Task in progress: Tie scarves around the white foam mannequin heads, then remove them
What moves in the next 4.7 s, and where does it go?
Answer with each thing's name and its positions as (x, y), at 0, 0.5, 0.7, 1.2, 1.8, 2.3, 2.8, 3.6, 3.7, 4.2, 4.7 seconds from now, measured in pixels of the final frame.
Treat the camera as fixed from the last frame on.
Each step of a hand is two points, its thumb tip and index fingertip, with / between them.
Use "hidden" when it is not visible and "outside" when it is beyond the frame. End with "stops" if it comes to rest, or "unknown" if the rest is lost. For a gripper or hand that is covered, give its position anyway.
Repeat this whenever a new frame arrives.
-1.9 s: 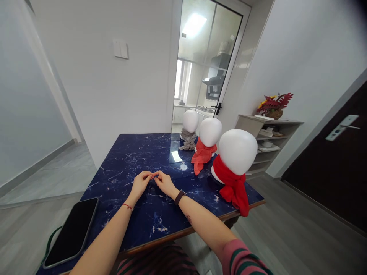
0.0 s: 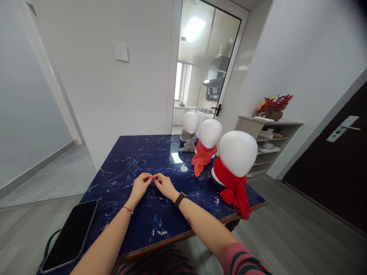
white foam mannequin head: (237, 156) (237, 156) (237, 156) (237, 156) (237, 157) (237, 157) (241, 155) (161, 144) (158, 145) stops
bright red scarf: (232, 187) (232, 187) (232, 187) (232, 187) (233, 188) (233, 189) (231, 185) (159, 177) stops
left hand: (154, 177)/(154, 179) (153, 177)/(153, 179) (153, 177)/(153, 178) (159, 178)/(157, 181) (217, 187)/(214, 170) (221, 193)/(217, 174) (218, 188)/(217, 173) (150, 173)/(151, 164) (149, 173)/(149, 165) (151, 173)/(146, 169) (149, 176)/(148, 178)
right hand: (156, 181)/(152, 179) (156, 181)/(152, 179) (157, 178)/(152, 177) (228, 201)/(228, 204) (249, 170)/(244, 170) (245, 173)/(240, 171) (241, 173)/(236, 169) unknown

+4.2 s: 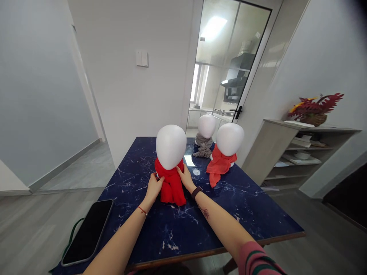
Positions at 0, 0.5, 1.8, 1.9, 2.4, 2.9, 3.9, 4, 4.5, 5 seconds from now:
bright red scarf: (171, 183) (171, 183) (169, 176) (170, 175) (171, 179) (169, 181) (164, 176) (164, 176) (194, 176) (181, 178)
left hand: (164, 176)/(159, 172) (162, 180)/(161, 182) (152, 178)/(151, 178) (149, 177)/(148, 177) (157, 178)/(151, 174) (151, 177)/(148, 174) (153, 176)/(152, 173) (153, 176)/(152, 173) (150, 175)/(147, 173) unknown
right hand: (177, 166)/(179, 162) (184, 166)/(187, 162) (192, 169)/(197, 167) (193, 167)/(197, 167) (195, 167)/(200, 161) (197, 165)/(196, 164) (178, 120)/(177, 117) (175, 118)/(173, 115) (228, 128)/(225, 123) (199, 186)/(196, 177)

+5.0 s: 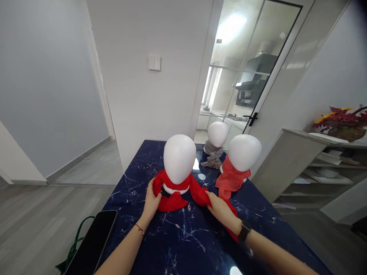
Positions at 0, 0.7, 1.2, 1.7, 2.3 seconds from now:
bright red scarf: (188, 192) (159, 158) (189, 215) (198, 177) (158, 145)
right hand: (207, 205)/(204, 193) (181, 117)/(177, 112) (212, 222)/(213, 204) unknown

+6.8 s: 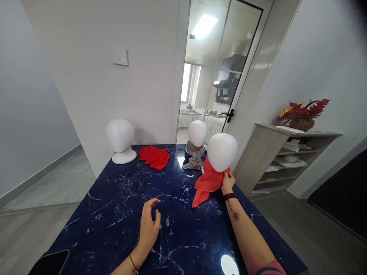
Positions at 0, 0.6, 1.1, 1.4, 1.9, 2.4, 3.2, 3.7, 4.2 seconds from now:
white foam mannequin head: (221, 155) (184, 168) (162, 179) stops
coral scarf: (209, 181) (176, 216) (160, 235) (160, 235) (161, 234) (153, 218) (157, 213) (151, 211) (167, 235)
left hand: (157, 210)/(159, 201) (157, 209)/(160, 200) (155, 208)/(149, 200) (154, 214)/(142, 208) (157, 220)/(157, 220) (135, 215)/(135, 214) (129, 205)/(126, 207) (133, 206)/(131, 202) (131, 205)/(132, 205)
right hand: (225, 170)/(225, 174) (195, 184)/(193, 184) (176, 199)/(174, 193) (175, 200)/(177, 200) (166, 207)/(166, 211) (178, 201)/(177, 204) (198, 187)/(196, 186) (164, 135)/(163, 135) (193, 177)/(187, 184)

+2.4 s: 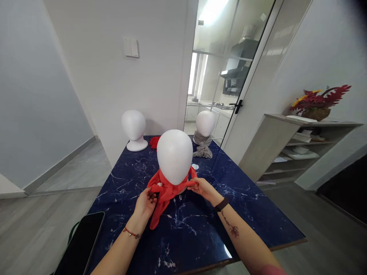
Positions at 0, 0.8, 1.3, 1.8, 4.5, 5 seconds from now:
white foam mannequin head: (175, 160) (175, 160) (175, 160) (175, 160) hidden (139, 145)
coral scarf: (167, 192) (171, 189) (166, 186) (184, 200) (203, 212) (195, 164)
left hand: (153, 189)/(153, 188) (148, 181)/(146, 182) (150, 182)/(148, 179) (149, 182)/(150, 182) unknown
right hand: (189, 180)/(188, 182) (207, 168)/(205, 168) (176, 122)/(175, 122) (207, 150)/(202, 156) (199, 225)/(196, 200) (196, 156)/(195, 151)

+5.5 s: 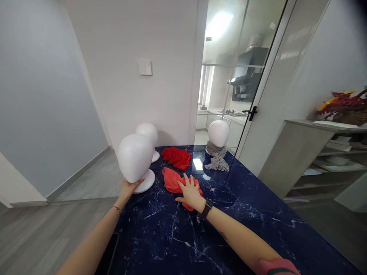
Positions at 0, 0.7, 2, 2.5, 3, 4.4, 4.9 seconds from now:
white foam mannequin head: (218, 136) (218, 136) (218, 136) (218, 136) (218, 136) (220, 143) (223, 166)
coral scarf: (179, 184) (183, 182) (184, 175) (185, 173) (184, 170) stops
gray scarf: (217, 159) (217, 159) (217, 159) (217, 159) (217, 155) (216, 162) (214, 193)
left hand: (143, 178)/(135, 171) (148, 185)/(135, 180) (147, 180)/(139, 171) (143, 182)/(135, 177) unknown
right hand: (176, 197)/(177, 182) (191, 185)/(189, 172) (183, 184)/(177, 181) (176, 186)/(173, 179) (217, 164)/(218, 160) (224, 163)/(225, 162) (220, 198)/(222, 196)

